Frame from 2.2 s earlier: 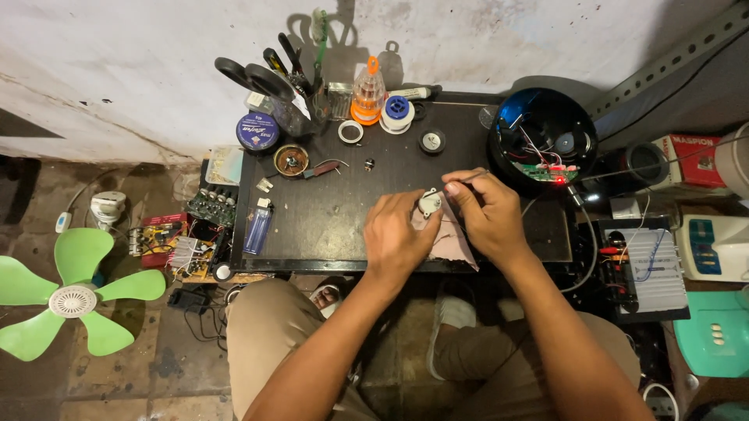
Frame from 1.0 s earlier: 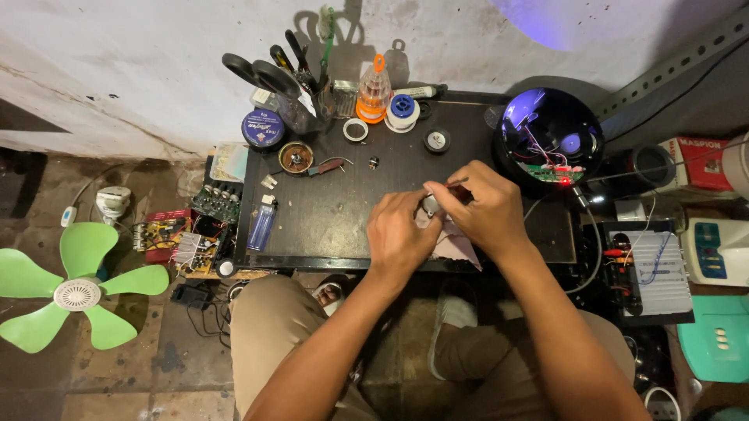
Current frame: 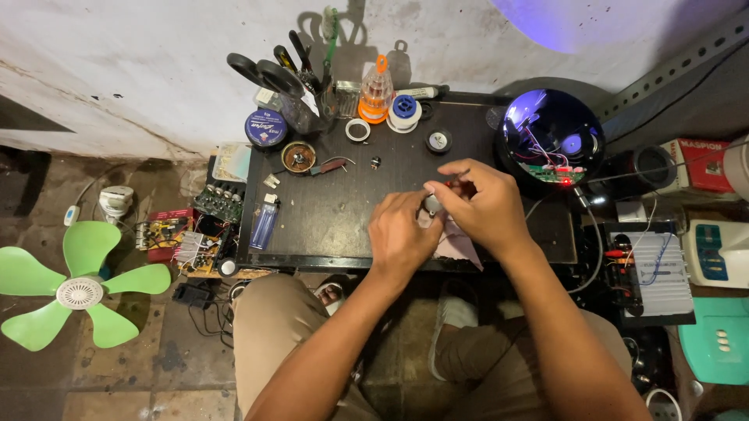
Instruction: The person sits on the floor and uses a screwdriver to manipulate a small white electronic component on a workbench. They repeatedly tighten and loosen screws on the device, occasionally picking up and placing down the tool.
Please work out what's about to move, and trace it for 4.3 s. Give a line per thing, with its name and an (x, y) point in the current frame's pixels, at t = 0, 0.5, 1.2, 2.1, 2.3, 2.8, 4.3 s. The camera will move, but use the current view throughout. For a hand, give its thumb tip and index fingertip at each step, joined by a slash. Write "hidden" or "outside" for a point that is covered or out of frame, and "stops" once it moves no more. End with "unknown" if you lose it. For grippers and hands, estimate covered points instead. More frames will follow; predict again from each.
thin screwdriver with red grip: (452, 185) (449, 181) (459, 179) (491, 144) (491, 142) (491, 143) (500, 138)
left hand: (440, 213)/(429, 194) (438, 213)/(429, 193) (440, 212)/(429, 192) (435, 138)/(432, 127) (432, 138)/(429, 128) (430, 133)/(430, 130) (437, 119)/(432, 121)
right hand: (431, 186)/(441, 175) (438, 180)/(443, 176) (442, 177)/(446, 179) (496, 150)/(493, 138) (496, 147)/(494, 136) (498, 146)/(494, 136) (508, 141)/(504, 134)

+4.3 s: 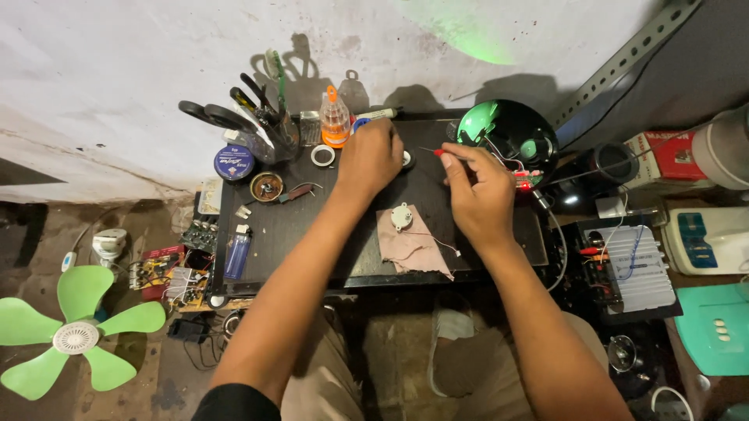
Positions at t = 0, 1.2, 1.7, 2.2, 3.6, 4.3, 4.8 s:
thin screwdriver with red grip: (440, 152) (428, 174) (431, 166) (448, 155) stops
left hand: (392, 138)/(389, 140) (411, 171)/(412, 165) (416, 168)/(417, 163) (390, 151)/(397, 147) (396, 151)/(402, 143) stops
right hand: (448, 154)/(444, 148) (424, 177)/(417, 167) (427, 173)/(418, 163) (472, 150)/(458, 145) (467, 152)/(460, 148) stops

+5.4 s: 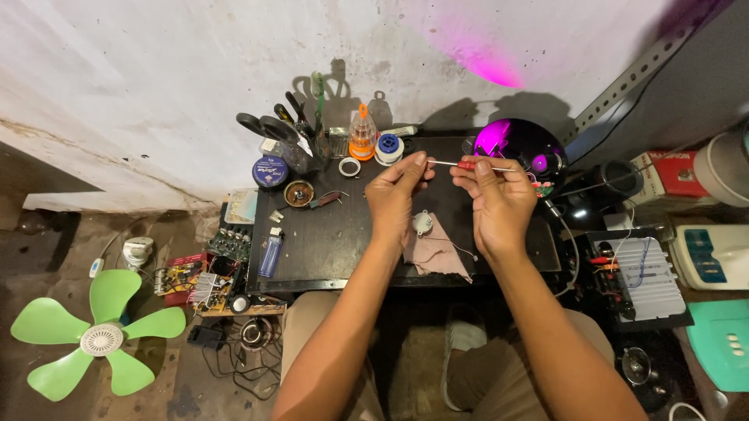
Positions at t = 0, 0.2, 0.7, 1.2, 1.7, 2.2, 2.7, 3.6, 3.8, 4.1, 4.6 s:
thin screwdriver with red grip: (466, 165) (464, 166) (469, 170) (447, 190) (439, 199) (438, 202) (467, 186) (460, 182) (460, 183) (463, 194) (474, 184)
left hand: (423, 158)/(423, 153) (419, 159)/(422, 153) (378, 155)/(419, 151) (373, 153)/(425, 146) (381, 153)/(414, 153) (400, 155)/(415, 158) (435, 175)/(442, 179) (425, 186)/(430, 190) (413, 193)/(421, 195) (413, 195)/(421, 197) (426, 194)/(433, 196)
right hand: (484, 162)/(483, 161) (482, 162)/(480, 161) (487, 158)/(483, 159) (428, 186)/(429, 192) (418, 201)/(423, 200) (420, 206)/(432, 209) (445, 181)/(440, 178) (459, 189)/(442, 173) (455, 189)/(444, 175) (474, 185)/(466, 179) (489, 181)/(483, 174)

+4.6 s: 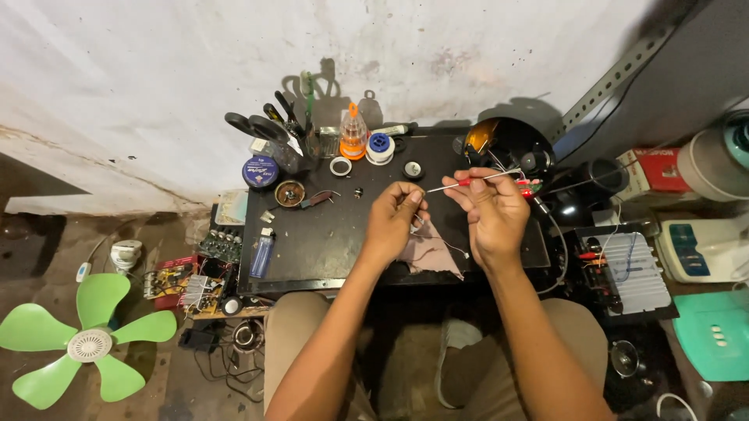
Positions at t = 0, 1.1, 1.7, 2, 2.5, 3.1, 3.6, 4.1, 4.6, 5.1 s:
thin screwdriver with red grip: (465, 182) (459, 183) (460, 184) (463, 183) (466, 188) (456, 204) (448, 208) (444, 209) (436, 213) (435, 213)
left hand: (418, 193)/(424, 195) (416, 193)/(422, 197) (418, 191)/(425, 195) (417, 189)/(425, 195) (399, 197)/(405, 183) (413, 232)/(408, 208) stops
right hand: (479, 179)/(474, 172) (473, 179)/(469, 173) (475, 179)/(472, 173) (476, 178)/(474, 172) (481, 182)/(478, 175) (465, 198)/(463, 194) (456, 201)/(454, 196) (450, 203)/(448, 198) (432, 210)/(435, 209) (424, 210)/(439, 216)

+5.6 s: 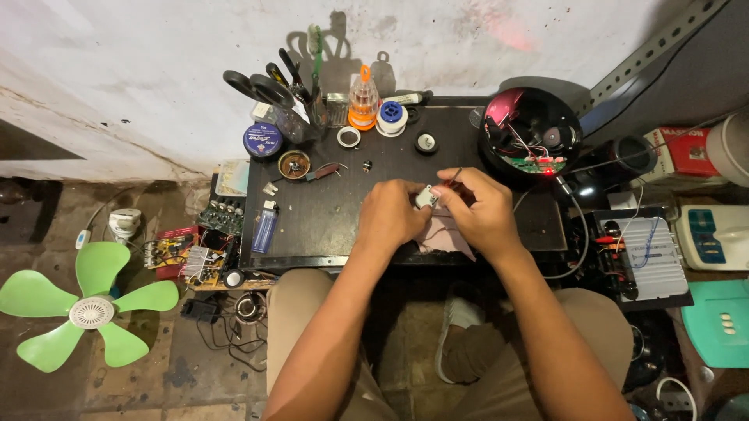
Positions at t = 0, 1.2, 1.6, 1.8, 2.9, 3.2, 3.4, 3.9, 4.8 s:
right hand: (437, 186)/(440, 176) (440, 187)/(441, 182) (435, 190)/(438, 179) (440, 186)/(436, 179) (438, 190)/(438, 181) (442, 184)/(441, 182) (438, 183)/(440, 183) (438, 176)/(438, 177) (426, 177)/(423, 176)

